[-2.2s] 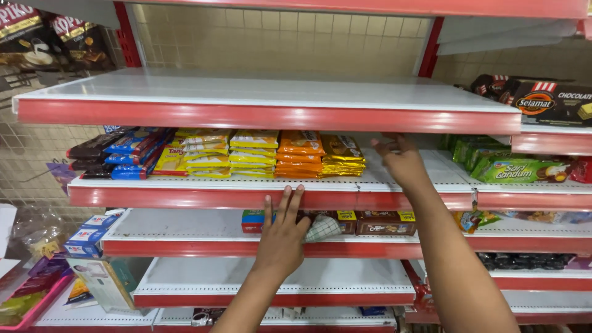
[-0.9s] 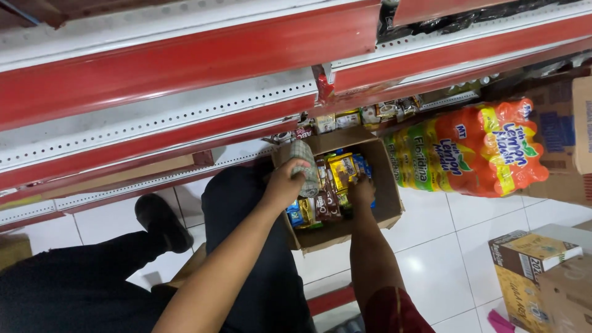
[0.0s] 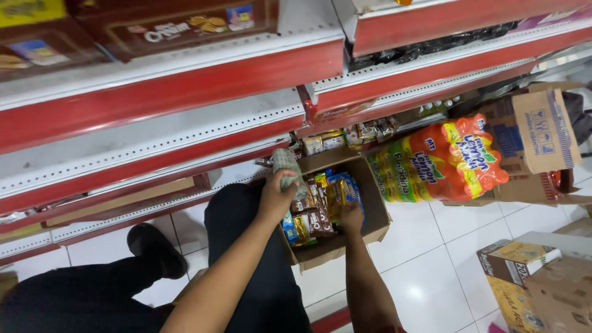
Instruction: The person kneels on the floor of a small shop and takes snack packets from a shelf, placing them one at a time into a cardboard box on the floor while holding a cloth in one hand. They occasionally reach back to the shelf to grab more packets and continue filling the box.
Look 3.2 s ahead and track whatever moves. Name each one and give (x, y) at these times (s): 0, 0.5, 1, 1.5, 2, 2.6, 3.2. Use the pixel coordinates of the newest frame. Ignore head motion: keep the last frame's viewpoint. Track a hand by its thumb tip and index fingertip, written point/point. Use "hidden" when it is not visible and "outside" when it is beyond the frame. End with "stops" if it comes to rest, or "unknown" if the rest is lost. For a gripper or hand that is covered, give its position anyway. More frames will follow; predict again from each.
green checked cloth: (289, 173) (186, 247) (193, 236) (200, 227) (135, 233) (204, 214) (133, 260)
yellow Wafello wafer packet: (339, 192) (196, 278) (109, 298) outside outside (36, 323) (46, 331)
left hand: (298, 182)/(296, 177) (180, 250)/(179, 252) (156, 237)/(168, 221) (160, 247)/(177, 238) (118, 248)/(156, 230) (131, 246)/(140, 228) (140, 239)/(165, 225)
right hand: (342, 203)/(349, 203) (261, 235)/(256, 221) (205, 219)/(205, 219) (190, 233)/(185, 227) (171, 234)/(139, 225) (212, 229)/(201, 215) (161, 271)/(141, 260)

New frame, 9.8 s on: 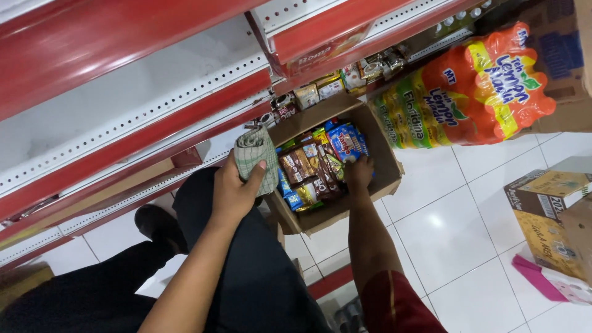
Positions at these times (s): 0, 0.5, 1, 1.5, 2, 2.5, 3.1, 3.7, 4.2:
green checked cloth: (256, 159) (261, 156) (165, 212) (172, 225) (177, 236) (178, 231) (118, 291) (88, 257) (164, 319)
blue Tango wafer packet: (349, 146) (355, 152) (266, 191) (165, 233) (156, 238) (148, 242) (137, 235) (154, 256) (108, 261)
left hand: (263, 163)/(254, 146) (264, 162)/(248, 140) (159, 215)/(157, 199) (156, 245)/(161, 229) (130, 259)/(143, 232) (132, 263)/(135, 235) (77, 261)/(125, 233) (89, 260)/(138, 228) (65, 281)/(45, 258)
right hand: (347, 159)/(361, 154) (349, 166)/(356, 165) (255, 231)/(249, 206) (161, 267)/(159, 245) (167, 233)/(177, 226) (179, 238)/(174, 219) (147, 282)/(115, 292) (128, 261)/(90, 254) (180, 309)/(154, 313)

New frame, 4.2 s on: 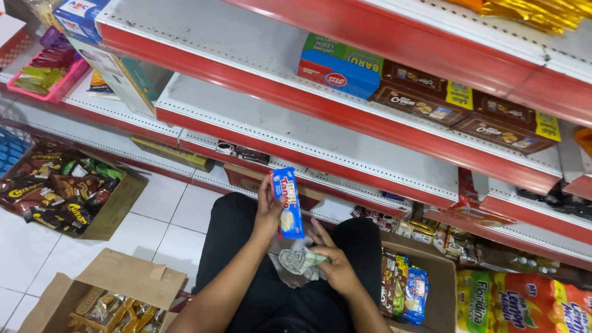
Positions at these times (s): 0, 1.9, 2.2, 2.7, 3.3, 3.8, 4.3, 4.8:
green checked cloth: (302, 261) hidden hidden hidden (290, 237) (402, 224) (409, 219) (403, 217)
blue Tango wafer packet: (287, 203) outside outside outside outside stops
right hand: (314, 263)/(302, 251) outside outside outside outside (414, 269)/(409, 273) (377, 259)/(393, 268) (402, 271)/(401, 272)

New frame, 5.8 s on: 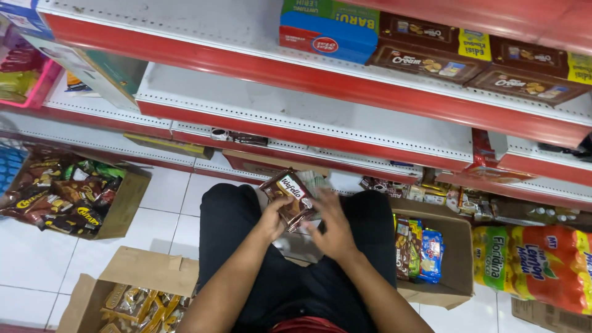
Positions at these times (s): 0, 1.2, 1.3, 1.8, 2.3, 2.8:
green checked cloth: (314, 185) (291, 204) (288, 212) (326, 185) (283, 249) (319, 215)
brown Wafello wafer packet: (289, 198) (292, 200) (293, 194) (292, 203) (276, 198) (311, 198)
left hand: (288, 195)/(297, 191) (266, 177)/(293, 184) (269, 176)/(291, 183) (285, 180)/(301, 195) (261, 178)/(284, 186) (298, 197)/(291, 182)
right hand: (306, 220)/(316, 195) (306, 213)/(296, 199) (306, 221)/(295, 209) (329, 199)/(329, 183) (298, 252)/(286, 239) (321, 224)/(320, 205)

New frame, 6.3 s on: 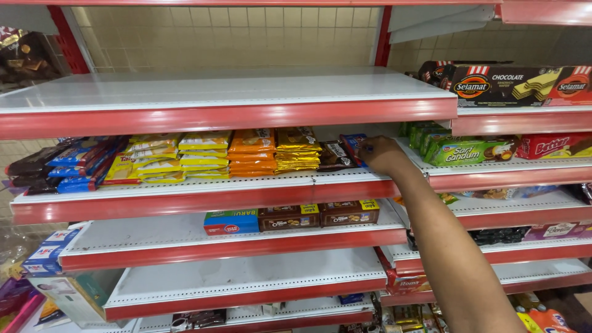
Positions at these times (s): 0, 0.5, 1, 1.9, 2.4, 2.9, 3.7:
blue Tango wafer packet: (357, 148) (358, 147) (375, 161) hidden hidden hidden hidden
right hand: (358, 152)/(362, 147) (358, 150)/(362, 143) (398, 215)/(394, 214) outside outside outside outside

